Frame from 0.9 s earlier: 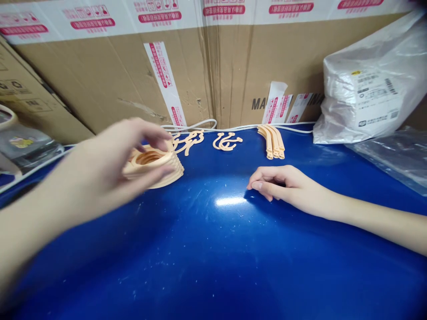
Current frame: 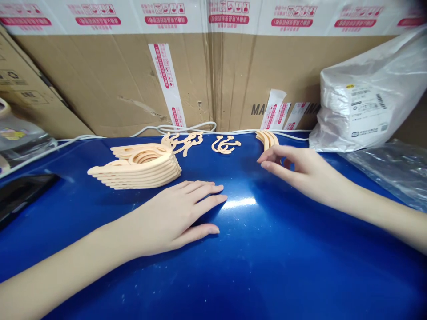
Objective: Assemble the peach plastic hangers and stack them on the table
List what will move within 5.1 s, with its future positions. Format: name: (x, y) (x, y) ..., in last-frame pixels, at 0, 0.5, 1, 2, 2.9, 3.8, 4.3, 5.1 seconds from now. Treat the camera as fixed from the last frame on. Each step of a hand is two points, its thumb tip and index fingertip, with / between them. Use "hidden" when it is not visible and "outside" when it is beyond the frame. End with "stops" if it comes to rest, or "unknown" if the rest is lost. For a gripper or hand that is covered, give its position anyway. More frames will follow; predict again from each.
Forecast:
peach curved hanger arm: hidden hidden hidden hidden hidden (278, 148) (285, 150) (248, 208)
peach curved hanger arm: hidden hidden hidden (285, 149) (280, 154) (284, 150) (291, 152) (245, 203)
right hand: (263, 165)/(260, 167) (277, 147)/(274, 145) unknown

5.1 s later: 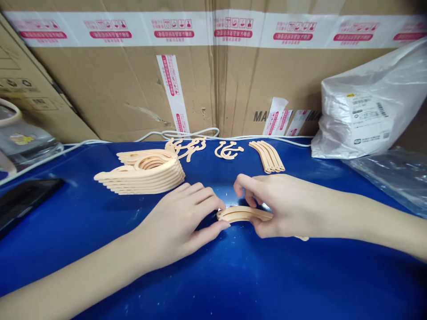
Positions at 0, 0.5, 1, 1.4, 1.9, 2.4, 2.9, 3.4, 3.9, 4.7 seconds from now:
peach curved hanger arm: (257, 216) (260, 220) (260, 220) (261, 220) (258, 221) (258, 223) (254, 230) stops
peach curved hanger arm: (254, 211) (256, 212) (257, 211) (257, 210) (254, 212) (253, 214) (247, 219) stops
peach hanger hook: hidden hidden hidden hidden hidden hidden (232, 154) (233, 145) (245, 187) (254, 193)
bunch of small peach hanger parts: (186, 148) (186, 148) (186, 148) (186, 148) (179, 149) (206, 154) stops
left hand: (227, 223)/(224, 211) (226, 220)/(229, 215) (228, 219)/(229, 215) (228, 218)/(228, 213) (222, 218)/(225, 211) (221, 219)/(230, 204) (215, 233)/(234, 211) (207, 197)/(215, 191) (211, 200)/(214, 193) (213, 200)/(214, 193)
right hand: (260, 225)/(246, 206) (259, 164)/(263, 150) unknown

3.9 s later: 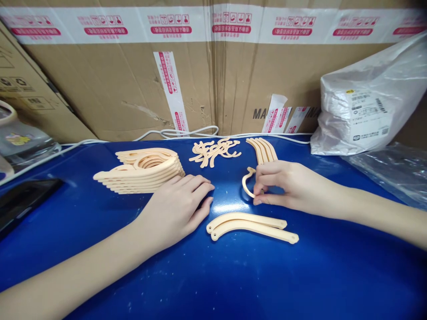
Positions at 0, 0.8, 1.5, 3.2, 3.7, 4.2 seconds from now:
peach hanger hook: (245, 184) (254, 190) (253, 191) (259, 190) stops
pair of small peach hanger clips: hidden hidden hidden hidden (248, 173) (241, 182)
left hand: (211, 197)/(214, 190) (213, 198)/(214, 190) (214, 198)/(214, 191) (216, 142)/(212, 156) (225, 182)/(217, 186) (208, 181)/(207, 185)
right hand: (254, 201)/(256, 201) (268, 207)/(274, 208) (270, 208)/(270, 205) (280, 201)/(277, 203) (285, 194)/(282, 196) (280, 194)/(269, 192)

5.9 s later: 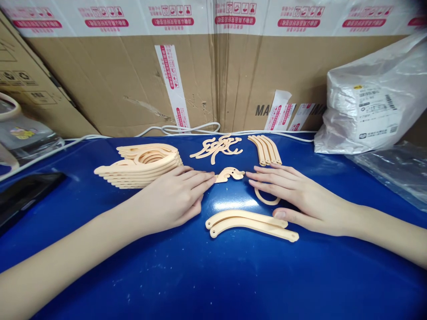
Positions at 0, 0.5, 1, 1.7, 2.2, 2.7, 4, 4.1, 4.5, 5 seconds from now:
peach curved hanger arm: (254, 225) (254, 225) (254, 225) (255, 227) (260, 232) (255, 225) (191, 215) (204, 202) (214, 200) (215, 204)
peach hanger hook: (258, 193) (258, 193) (259, 191) (260, 199) (280, 166) (294, 174) (290, 174) (290, 174) (274, 173) (255, 164)
left hand: (205, 195)/(217, 181) (207, 194)/(219, 180) (214, 206)/(217, 206) (224, 231)/(215, 236) (230, 238)/(218, 243) (219, 244)/(199, 252) (217, 184)/(210, 217) (221, 196)/(211, 220) (225, 212)/(218, 214) (217, 216)/(220, 210)
right hand: (269, 211)/(248, 185) (271, 203)/(251, 183) (281, 182)/(258, 178) (272, 187)/(269, 188) (276, 184)/(278, 188) (277, 195)/(283, 187) (275, 191)/(279, 185) (274, 192)/(278, 185) (261, 188)/(266, 179) (249, 176)/(245, 165)

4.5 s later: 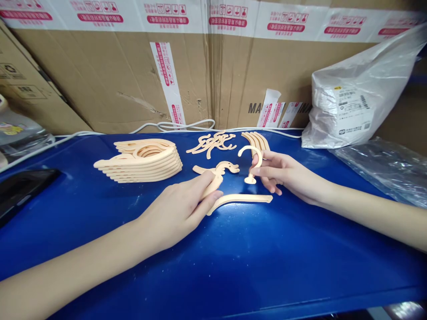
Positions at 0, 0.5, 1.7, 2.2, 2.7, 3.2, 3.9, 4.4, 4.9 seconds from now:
peach curved hanger arm: (209, 188) (210, 191) (226, 186) (224, 184) (224, 183) (225, 183) (228, 187) (225, 180) (228, 182)
peach hanger hook: (258, 156) (244, 150) (248, 151) (248, 151) (247, 152) stops
left hand: (219, 192)/(213, 196) (213, 195)/(215, 191) (221, 193)/(233, 184) (221, 190)/(231, 178) (218, 190)/(229, 180) (220, 190)/(230, 178) (214, 191)/(233, 176) (219, 188)/(229, 174) (221, 190)/(232, 177)
right hand: (250, 173)/(254, 166) (240, 162)/(236, 154) (244, 165)/(240, 153) (245, 163)/(241, 154) (245, 163)/(239, 153) (245, 164)/(237, 154) (240, 170)/(234, 153) (244, 164)/(237, 148) (244, 165)/(239, 156)

